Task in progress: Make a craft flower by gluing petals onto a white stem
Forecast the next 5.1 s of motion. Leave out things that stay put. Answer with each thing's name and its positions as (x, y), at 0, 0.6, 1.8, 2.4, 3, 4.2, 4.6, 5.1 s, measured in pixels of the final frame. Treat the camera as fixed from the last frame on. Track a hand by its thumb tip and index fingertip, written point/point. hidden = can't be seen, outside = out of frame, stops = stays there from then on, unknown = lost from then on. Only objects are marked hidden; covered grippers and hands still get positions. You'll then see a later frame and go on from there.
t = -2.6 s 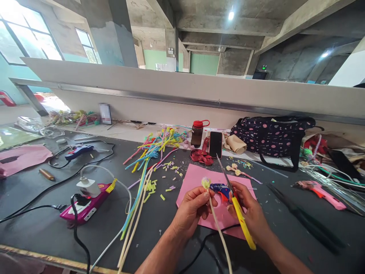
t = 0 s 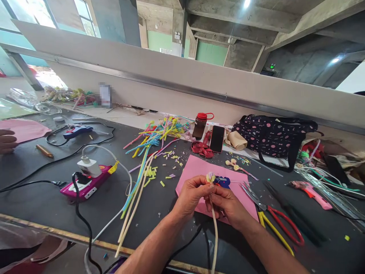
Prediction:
right hand: (209, 194)/(206, 200) (207, 197)/(207, 206) (209, 194)/(208, 203) (208, 197)/(211, 206) (211, 192)/(209, 203) (209, 193)/(206, 205) (210, 194)/(208, 203) (241, 183)/(236, 184)

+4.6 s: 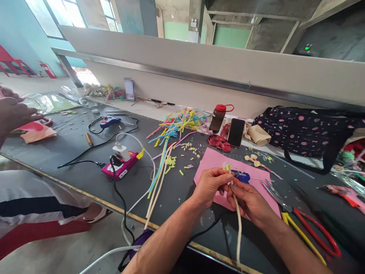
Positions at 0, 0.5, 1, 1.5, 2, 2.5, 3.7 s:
craft flower with white stem: (238, 209) (231, 205) (233, 203) (229, 199) (234, 199) stops
blue hot glue gun: (241, 177) (241, 177) (242, 177) (259, 167) (278, 181) (263, 188) (256, 187)
left hand: (233, 175)/(233, 180) (232, 174)/(226, 178) (229, 169)/(225, 171) (223, 167)/(220, 171) (225, 166)/(221, 170) (227, 168)/(224, 172) (230, 170)/(225, 173)
right hand: (230, 186)/(227, 193) (265, 178)/(258, 178) (246, 184)/(253, 191) (260, 173)/(258, 174) (271, 192)/(263, 184) (258, 206)/(251, 197) (253, 204)/(246, 195)

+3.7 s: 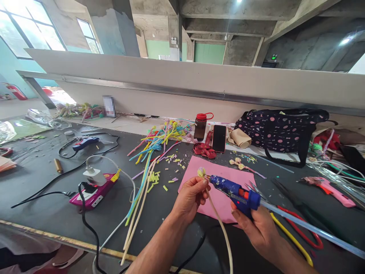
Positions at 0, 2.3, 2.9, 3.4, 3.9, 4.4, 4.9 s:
craft flower with white stem: (216, 212) (184, 218) (215, 221) (221, 225) (221, 226) (221, 228) (218, 227)
blue hot glue gun: (237, 194) hidden (226, 183) stops
small yellow pipe-cleaner petal: hidden (166, 186) (221, 192) (223, 192) (224, 194) (225, 195) (227, 197)
left hand: (209, 181)/(206, 184) (181, 204)/(196, 203) (215, 186)/(215, 194) (222, 191)/(220, 197) (221, 190)/(219, 198) (224, 192)/(220, 200) (225, 194)/(222, 201)
right hand: (234, 214)/(228, 205) (170, 185)/(170, 187) (225, 193)/(223, 193) (228, 195)/(224, 193) (226, 194)/(223, 190) (226, 194)/(226, 196) (228, 196)/(229, 201)

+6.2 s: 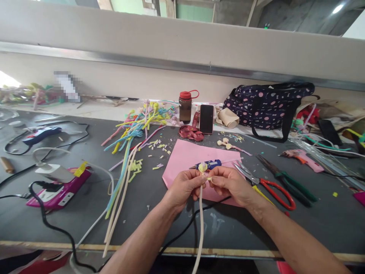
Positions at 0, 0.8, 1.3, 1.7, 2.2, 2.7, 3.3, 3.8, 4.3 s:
craft flower with white stem: (201, 211) (199, 211) (193, 212) (182, 216) (180, 218) (180, 218) (181, 218) (179, 218) (177, 212)
left hand: (209, 176)/(204, 184) (208, 178)/(204, 186) (209, 181)/(205, 189) (211, 186)/(208, 193) (213, 190)/(207, 196) (212, 191)/(208, 196) (211, 191)/(207, 195) (212, 190)/(208, 194) (210, 184)/(207, 190)
right hand: (211, 177)/(210, 179) (211, 181)/(210, 180) (217, 179)/(215, 182) (222, 175)/(220, 178) (219, 181)/(217, 184) (218, 181)/(216, 185) (217, 181)/(216, 185) (218, 180)/(215, 184) (228, 173)/(220, 170)

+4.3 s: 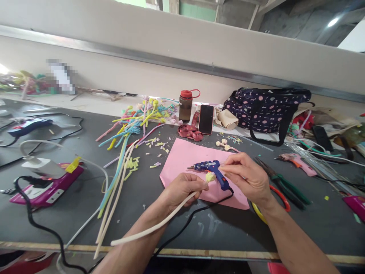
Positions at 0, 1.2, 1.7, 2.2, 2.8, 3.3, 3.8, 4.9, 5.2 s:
craft flower with white stem: (175, 212) (191, 206) (199, 207) (200, 208) (199, 208) (198, 208) (198, 208) (198, 209) (196, 207)
left hand: (209, 185)/(206, 191) (199, 173)/(193, 177) (205, 178)/(200, 180) (208, 178)/(203, 182) (207, 177)/(203, 181) (208, 177)/(203, 181) (207, 178)/(203, 181) (210, 178)/(204, 183) (204, 174)/(200, 183)
right hand: (228, 174)/(220, 170) (213, 180)/(214, 183) (215, 176)/(212, 176) (214, 176)/(213, 175) (213, 174)/(212, 175) (213, 174)/(213, 177) (215, 173)/(214, 177) (216, 173)/(214, 178) (222, 169)/(220, 171)

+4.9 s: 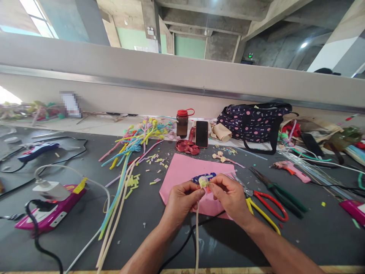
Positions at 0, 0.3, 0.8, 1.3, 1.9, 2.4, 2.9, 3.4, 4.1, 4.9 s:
craft flower with white stem: (197, 221) (195, 220) (195, 218) (196, 218) (194, 218) (194, 217) (189, 216) stops
left hand: (206, 190)/(202, 196) (201, 186)/(198, 196) (197, 184)/(193, 190) (198, 192)/(196, 196) (196, 186)/(194, 189) (197, 184)/(194, 188) (190, 182)/(192, 185) (188, 180)/(191, 184) (191, 180)/(192, 184) (191, 182)/(194, 186)
right hand: (211, 185)/(211, 190) (217, 180)/(216, 183) (212, 189)/(212, 195) (204, 194)/(206, 204) (202, 198)/(213, 208) (230, 178)/(229, 182) (255, 202)/(255, 197) (246, 198)/(246, 196) (223, 203)/(221, 194) (257, 203)/(260, 193)

